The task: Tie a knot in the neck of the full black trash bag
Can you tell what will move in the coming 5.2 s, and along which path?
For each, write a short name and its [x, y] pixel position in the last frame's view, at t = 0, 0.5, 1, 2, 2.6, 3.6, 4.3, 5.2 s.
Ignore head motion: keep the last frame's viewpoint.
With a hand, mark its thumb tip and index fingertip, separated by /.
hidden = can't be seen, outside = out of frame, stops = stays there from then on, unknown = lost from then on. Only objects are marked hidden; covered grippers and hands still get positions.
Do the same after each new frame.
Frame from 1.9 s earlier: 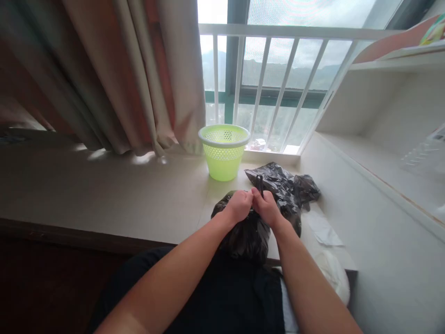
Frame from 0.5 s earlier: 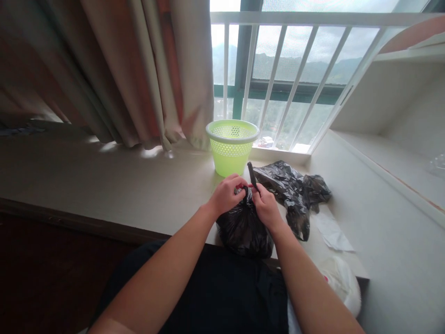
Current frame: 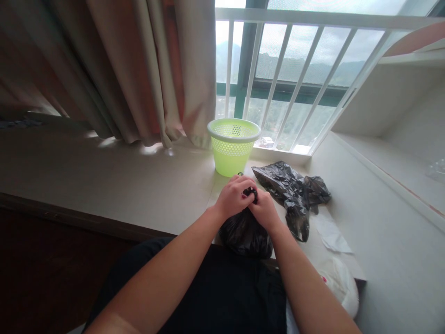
left hand: [252, 193]/[256, 193] [252, 196]/[241, 198] [256, 197]/[232, 199] [251, 204]/[250, 203] [250, 203]/[251, 205] [250, 202]/[248, 204] [249, 198]/[249, 200] [252, 198]/[253, 200]
right hand: [245, 197]/[246, 201] [251, 189]/[253, 202] [252, 188]/[250, 199] [253, 197]/[252, 203] [252, 204]/[252, 204] [252, 200]/[250, 200] [255, 199]/[251, 199] [255, 196]/[253, 198]

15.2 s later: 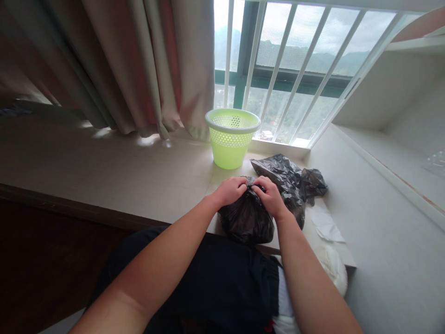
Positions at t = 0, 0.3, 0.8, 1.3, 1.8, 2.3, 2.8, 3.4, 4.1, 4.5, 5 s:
left hand: [245, 186]/[245, 191] [245, 186]/[246, 191] [244, 184]/[246, 189] [242, 184]/[244, 187] [240, 183]/[243, 186] [239, 183]/[240, 186] [238, 182]/[239, 186] [237, 181]/[238, 185] [237, 180]/[237, 184] [250, 185]/[246, 187] [251, 189]/[245, 189]

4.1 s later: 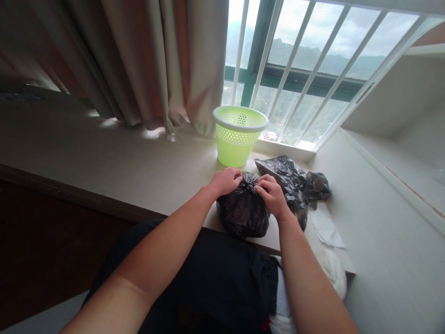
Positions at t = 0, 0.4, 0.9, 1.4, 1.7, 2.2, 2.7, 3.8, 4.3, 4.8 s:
left hand: [241, 178]/[241, 182] [254, 184]/[250, 186] [255, 188]/[249, 188] [256, 190]/[247, 194] [257, 187]/[248, 191] [259, 189]/[254, 191] [259, 188]/[252, 192] [259, 185]/[251, 190] [260, 186]/[257, 195] [260, 186]/[256, 196]

